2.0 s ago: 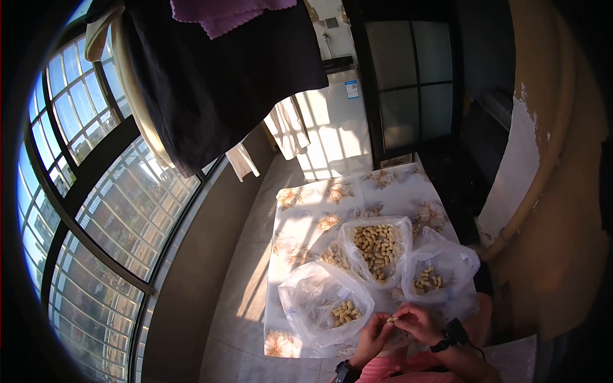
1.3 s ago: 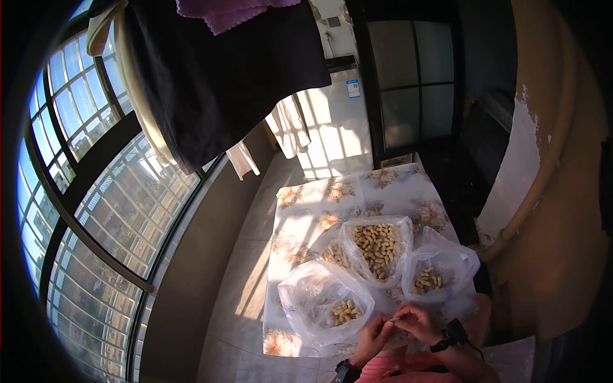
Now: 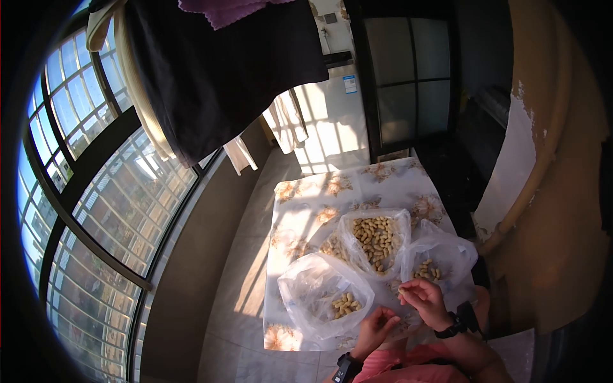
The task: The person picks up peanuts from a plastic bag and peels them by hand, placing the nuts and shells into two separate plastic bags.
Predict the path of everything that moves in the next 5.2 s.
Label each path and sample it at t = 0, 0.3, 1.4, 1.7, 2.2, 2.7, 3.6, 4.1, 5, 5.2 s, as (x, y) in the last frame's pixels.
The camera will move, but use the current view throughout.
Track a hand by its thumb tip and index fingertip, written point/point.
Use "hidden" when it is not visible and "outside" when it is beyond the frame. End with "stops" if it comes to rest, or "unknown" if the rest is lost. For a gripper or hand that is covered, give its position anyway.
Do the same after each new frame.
peanut in shell: (401, 290) (401, 285) (365, 292) (334, 289) stops
left hand: (397, 319)/(393, 315) (396, 319)/(393, 316) (395, 318)/(391, 313) (389, 319)/(387, 310) (384, 309)/(388, 307) (387, 308)/(389, 306) (390, 309)/(390, 306) (388, 309)/(390, 307) (391, 314)/(389, 309) (392, 314)/(390, 308)
right hand: (405, 293)/(401, 287) (404, 290)/(402, 284) (371, 297)/(369, 291) (365, 304)/(363, 299) (385, 326)/(386, 318) (383, 331)/(384, 320) (385, 329)/(388, 320) (392, 319)/(395, 316) (395, 312)/(397, 310) (396, 312)/(399, 310)

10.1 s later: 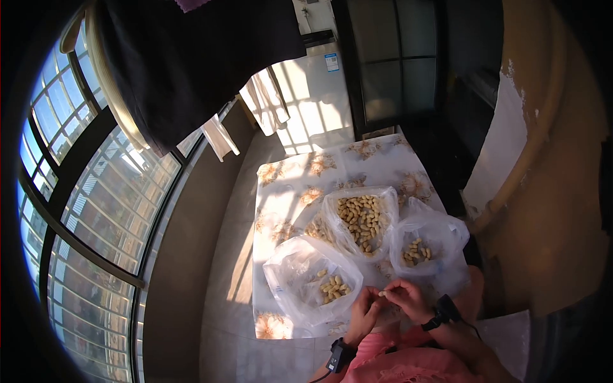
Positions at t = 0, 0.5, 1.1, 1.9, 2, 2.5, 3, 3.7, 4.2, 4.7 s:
peanut in shell: (381, 293) (382, 294) (383, 292) (328, 297) (329, 296) hidden hidden hidden hidden hidden
right hand: (388, 294)/(386, 291) (388, 294)/(386, 291) (388, 292)/(386, 289) (335, 302)/(331, 294) (335, 301)/(332, 293) (380, 292)/(378, 287) (386, 303)/(388, 294) (389, 300)/(391, 293) stops

